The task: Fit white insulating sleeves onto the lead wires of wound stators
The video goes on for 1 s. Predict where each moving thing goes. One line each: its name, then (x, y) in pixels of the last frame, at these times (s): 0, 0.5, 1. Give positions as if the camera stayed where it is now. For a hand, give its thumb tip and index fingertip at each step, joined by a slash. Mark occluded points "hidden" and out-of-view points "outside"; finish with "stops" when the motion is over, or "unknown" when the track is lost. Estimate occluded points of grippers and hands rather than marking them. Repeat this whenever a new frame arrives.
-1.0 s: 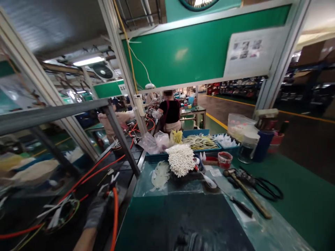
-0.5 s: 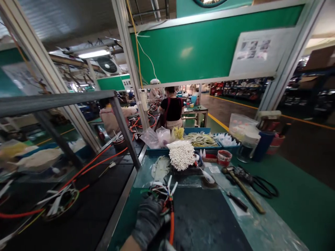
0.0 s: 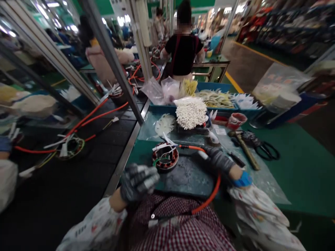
left hand: (152, 177)/(160, 175) (158, 174)/(157, 162) (159, 145)/(159, 144)
right hand: (197, 153)/(196, 155) (169, 156)/(168, 154) (171, 162)/(170, 154)

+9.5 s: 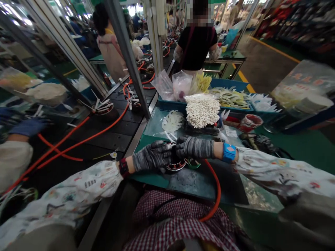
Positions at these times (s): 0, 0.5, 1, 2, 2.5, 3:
wound stator with orange cable: (175, 160) (176, 157) (172, 154) (182, 153) (181, 156) (176, 155)
left hand: (167, 168)/(173, 163) (177, 168)/(174, 162) (168, 173)/(176, 171) (187, 157)/(190, 153) (187, 147)/(194, 144) (166, 125)/(160, 128)
right hand: (173, 148)/(175, 144) (185, 159)/(179, 162) (177, 174)/(177, 167) (196, 161)/(197, 158) (201, 141)/(202, 141) (189, 139)/(182, 143)

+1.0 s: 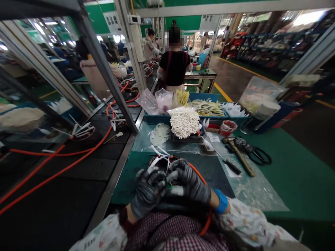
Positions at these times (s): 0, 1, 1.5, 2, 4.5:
wound stator with orange cable: (161, 169) (170, 166) (168, 170) (164, 170) (163, 169)
left hand: (161, 192)/(169, 187) (176, 170)/(178, 166) (173, 160)/(181, 156) (154, 139)/(149, 144) (170, 181)/(172, 172)
right hand: (167, 191)/(167, 182) (184, 173)/(185, 170) (185, 152)/(187, 152) (175, 151)/(169, 156) (181, 156)/(175, 153)

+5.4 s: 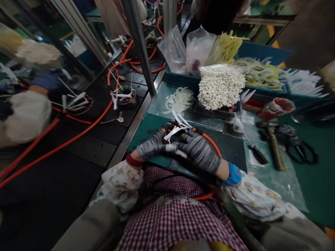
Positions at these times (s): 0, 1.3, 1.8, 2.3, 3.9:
wound stator with orange cable: (175, 136) (183, 154) (189, 152) (194, 151) (175, 138)
left hand: (177, 146)/(178, 126) (179, 161)/(182, 141) (187, 168)/(190, 142) (195, 164)/(192, 142) (170, 141)/(176, 135)
right hand: (172, 152)/(169, 147) (191, 164)/(185, 155) unknown

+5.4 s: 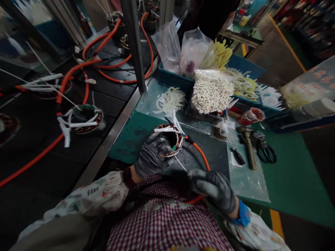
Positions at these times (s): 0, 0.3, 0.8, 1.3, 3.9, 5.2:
white cable tie: (180, 163) (173, 136) (176, 147) hidden (183, 130) (184, 128)
white cable tie: hidden hidden hidden hidden (172, 164) (167, 148)
left hand: (172, 154)/(171, 152) (174, 151)/(175, 149) (173, 153)/(171, 150) (172, 152)/(172, 149) (164, 154)/(162, 149) (164, 154)/(163, 149)
right hand: (192, 179)/(183, 173) (171, 143)/(169, 140) (175, 145)/(174, 142) (172, 156)/(170, 152) (182, 178)/(173, 174) (168, 159)/(167, 155)

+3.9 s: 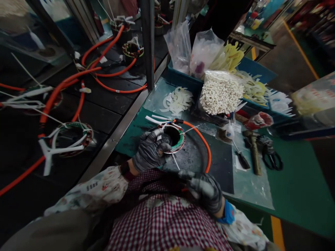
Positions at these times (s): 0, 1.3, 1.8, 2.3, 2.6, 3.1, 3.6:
wound stator with orange cable: (171, 137) (171, 135) (168, 137) (168, 138) (169, 133) (172, 154) (177, 152)
small white squeeze bottle: (229, 132) (229, 132) (229, 132) (234, 135) (199, 155) (183, 176) hidden
white cable tie: (189, 130) (190, 128) (191, 128) (187, 129) (188, 129) (194, 177) hidden
white cable tie: (176, 162) (173, 146) (171, 145) (170, 152) (166, 144) (174, 185) (180, 184)
left hand: (169, 152)/(167, 147) (169, 152)/(168, 147) (166, 155)/(167, 150) (167, 128)/(164, 125) (164, 128)/(164, 122) (168, 168)/(169, 154) (182, 158)/(185, 147)
right hand: (186, 176)/(176, 172) (173, 157)/(172, 153) (208, 121)/(204, 121) (232, 131)/(232, 133) (199, 155)/(199, 151) (178, 178)/(175, 168) unknown

